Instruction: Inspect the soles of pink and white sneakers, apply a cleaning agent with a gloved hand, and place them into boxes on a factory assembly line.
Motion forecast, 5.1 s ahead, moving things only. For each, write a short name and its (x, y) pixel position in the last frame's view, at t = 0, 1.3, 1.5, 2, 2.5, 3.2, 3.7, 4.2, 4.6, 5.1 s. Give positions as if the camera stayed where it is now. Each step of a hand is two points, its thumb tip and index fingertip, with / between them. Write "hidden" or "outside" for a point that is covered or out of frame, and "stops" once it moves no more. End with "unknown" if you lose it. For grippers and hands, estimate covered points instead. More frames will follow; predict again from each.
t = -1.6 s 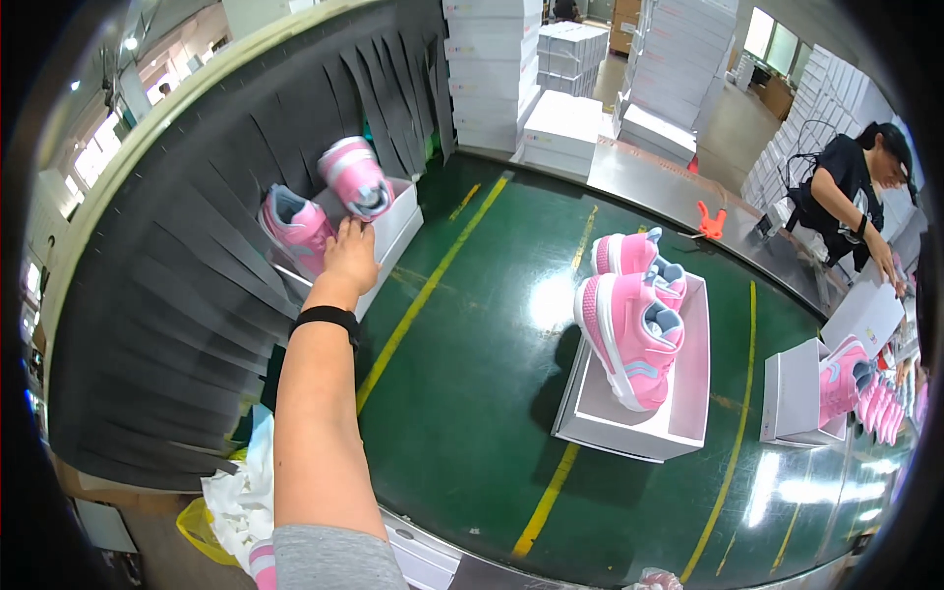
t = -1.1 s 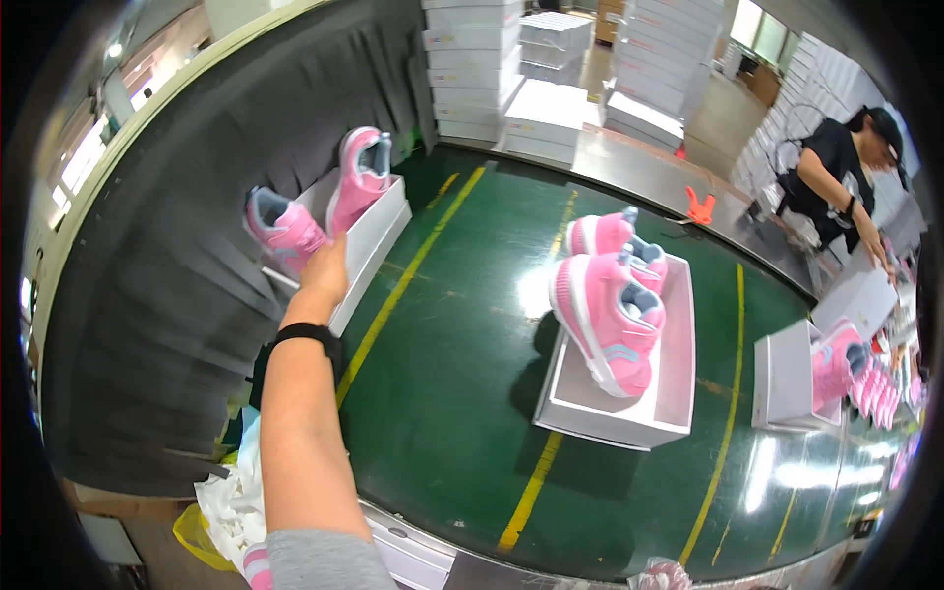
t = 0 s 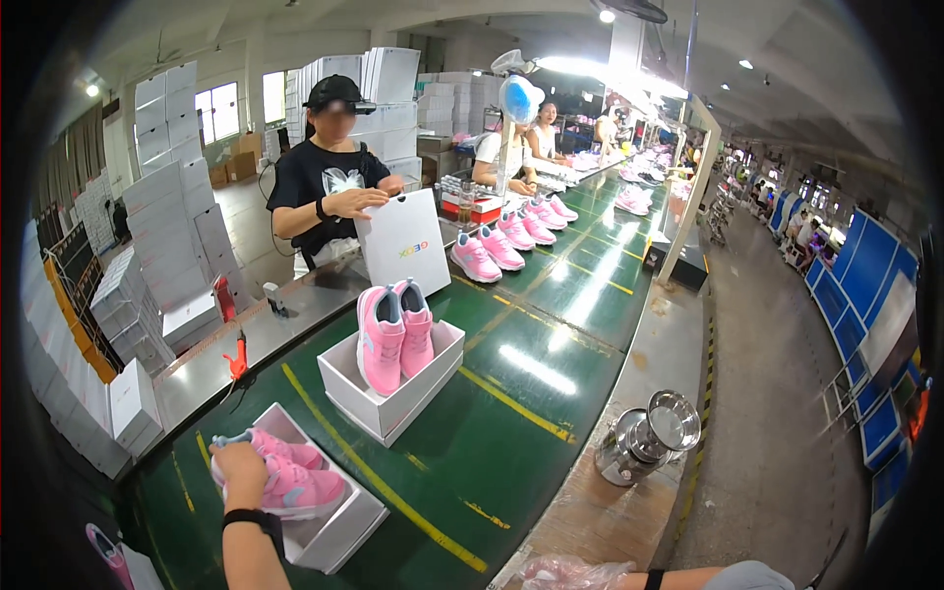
pink and white sneaker: (289, 490) (468, 537) (497, 552) (535, 558) (538, 510) (565, 549) (540, 567) (572, 568) (580, 572) (594, 580)
left hand: (253, 460)/(244, 460) (419, 566)/(417, 555) (461, 583)/(457, 573) outside (528, 503)/(527, 491) (542, 587)/(547, 567) (506, 584)/(515, 557) (531, 583)/(542, 561) (541, 585)/(549, 565) (560, 587)/(559, 570)
right hand: (531, 589)/(525, 576) (596, 563)/(582, 551) (609, 552)/(595, 543) (647, 525)/(627, 523) (663, 524)/(643, 523) (625, 538)/(609, 535) (649, 489)/(641, 483) (594, 507)/(573, 504) (600, 528)/(589, 523) (593, 449)/(576, 449)

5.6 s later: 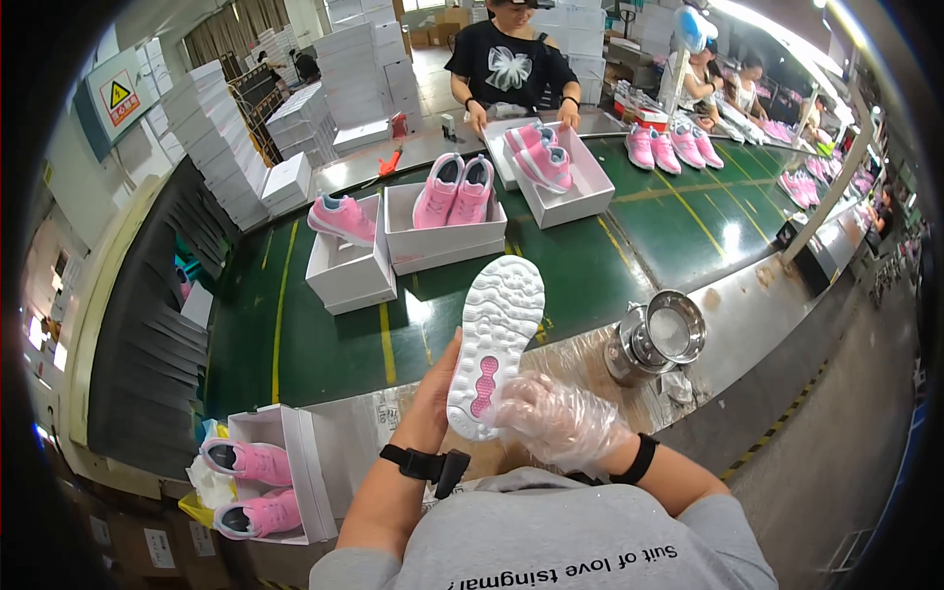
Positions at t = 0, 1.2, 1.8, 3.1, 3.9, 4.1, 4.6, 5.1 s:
pink and white sneaker: (494, 347) (423, 323) (262, 263) (260, 291) stops
pink and white sneaker: (342, 220) (342, 220) (342, 220) (273, 207) (455, 373) (461, 396) (452, 410) (452, 407)
left hand: (465, 333)/(498, 330) (385, 319)/(425, 314) (260, 282)/(248, 250) (259, 224)/(251, 219) (414, 355)/(444, 372) (424, 368)/(447, 384) (423, 383)/(440, 398) (418, 388)/(445, 398)
right hand: (525, 429)/(494, 410) (454, 407)/(437, 383) (465, 391)/(469, 379) (464, 377)/(468, 365) (442, 371)/(430, 355) (463, 356)/(450, 340) (457, 367)/(447, 357) (529, 321)/(523, 308)

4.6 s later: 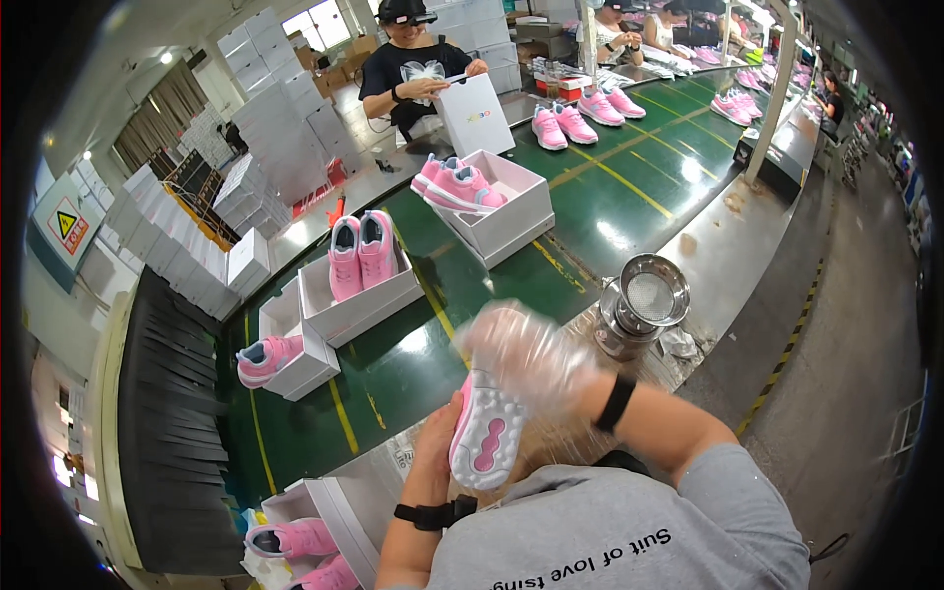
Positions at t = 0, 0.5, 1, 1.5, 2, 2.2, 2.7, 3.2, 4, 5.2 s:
pink and white sneaker: (491, 413) (493, 410) (512, 382) (488, 365) (498, 385) (501, 397) (514, 410) (515, 402) (497, 351) (574, 300)
left hand: (456, 395)/(477, 405) (454, 401)/(482, 403) (470, 375)/(504, 376) (442, 371)/(476, 363) (459, 389)/(490, 382) (456, 402)/(490, 393) (463, 411)/(486, 409) (478, 402)/(499, 401) (469, 355)/(494, 338) (547, 300)/(567, 296)
right hand: (489, 367)/(476, 359) (543, 298)/(534, 288) (564, 341)/(546, 332) (558, 470)/(531, 469) (552, 350)/(533, 341) (570, 301)/(555, 285) (522, 284)/(506, 275) (518, 373)/(499, 366) (634, 343)/(622, 333) unknown

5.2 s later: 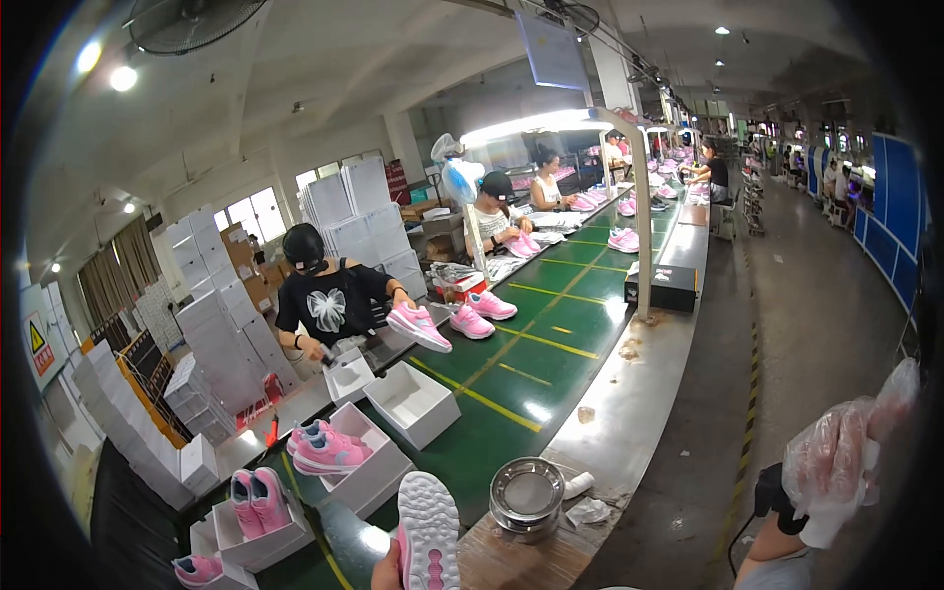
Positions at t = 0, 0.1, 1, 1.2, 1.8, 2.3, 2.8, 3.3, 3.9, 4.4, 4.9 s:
pink and white sneaker: (428, 538) (435, 531) (438, 545) (438, 553) (433, 552) (439, 548) outside (165, 542) (175, 561) stops
pink and white sneaker: (246, 504) (246, 504) (246, 504) (246, 504) (246, 504) (246, 504) (246, 504) (246, 504) (246, 504) (206, 513) (208, 497)
pink and white sneaker: (271, 500) (271, 500) (271, 500) (271, 500) (271, 500) (271, 500) (271, 500) (271, 500) (271, 500) (237, 516) (248, 524)
open white shoebox: (263, 531) (263, 531) (263, 531) (263, 531) (263, 531) (263, 531) (263, 531) (263, 531) (263, 531) (236, 533) (246, 547)
left hand: (402, 541)/(426, 534) (405, 525)/(429, 517) (395, 550)/(418, 547) (400, 558)/(423, 553) (405, 511)/(431, 503) (411, 507)/(438, 499) outside (165, 556)/(153, 547) (209, 548)/(206, 550) (233, 558)/(226, 541) (256, 514)/(248, 517)
right hand: (859, 486)/(846, 470) (855, 483)/(849, 479) (796, 387)/(777, 365) (673, 400)/(651, 375) (629, 446)/(620, 421) (539, 526)/(515, 494) outside outside outside outside outside

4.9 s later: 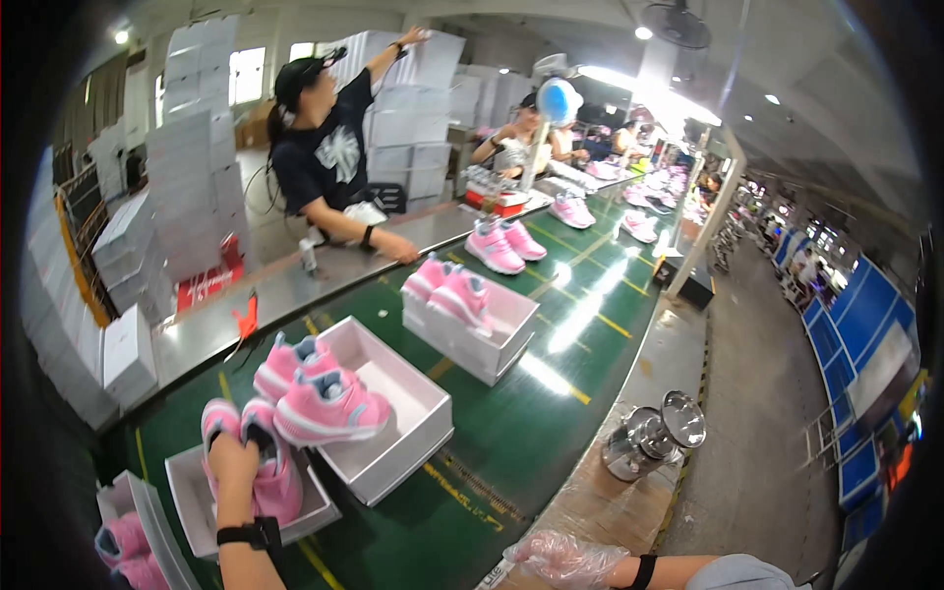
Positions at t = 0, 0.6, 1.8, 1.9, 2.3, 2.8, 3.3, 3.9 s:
pink and white sneaker: (224, 442) (171, 431) (567, 579) (568, 582) (572, 583) (584, 583) (580, 580) (584, 569)
left hand: (252, 440)/(234, 445) (158, 420)/(160, 439) outside outside outside outside outside outside
right hand: (527, 565)/(516, 557) (589, 513)/(580, 484) (673, 403)/(662, 394) (677, 405)/(665, 394) (609, 561)/(600, 562) (579, 523)/(569, 523) (580, 517)/(569, 515) (650, 584)/outside

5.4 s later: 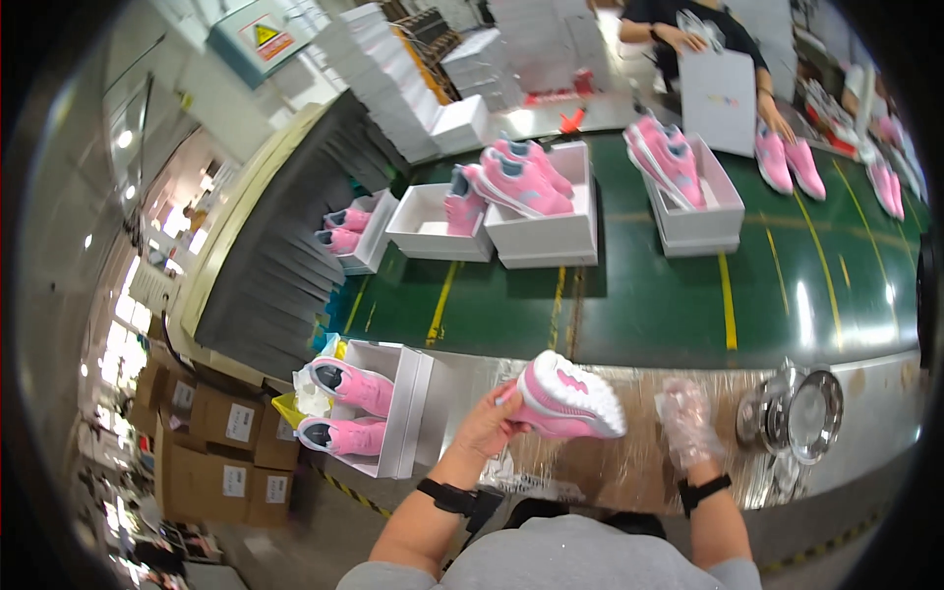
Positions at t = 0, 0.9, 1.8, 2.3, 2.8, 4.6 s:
pink and white sneaker: (562, 398) (427, 198) (402, 205) stops
pink and white sneaker: (465, 202) (465, 202) (427, 169) (555, 308) (576, 380) (506, 342)
left hand: (513, 394)/(524, 380) (442, 180)/(435, 181) (422, 177)/(414, 171) (590, 321)/(611, 282) (574, 346)/(602, 344) (485, 328)/(521, 300)
right hand: (670, 399)/(669, 393) (649, 364)/(652, 362) (671, 386)/(673, 380) (507, 383)/(475, 361) (605, 350)/(602, 321) (518, 400)/(491, 385)

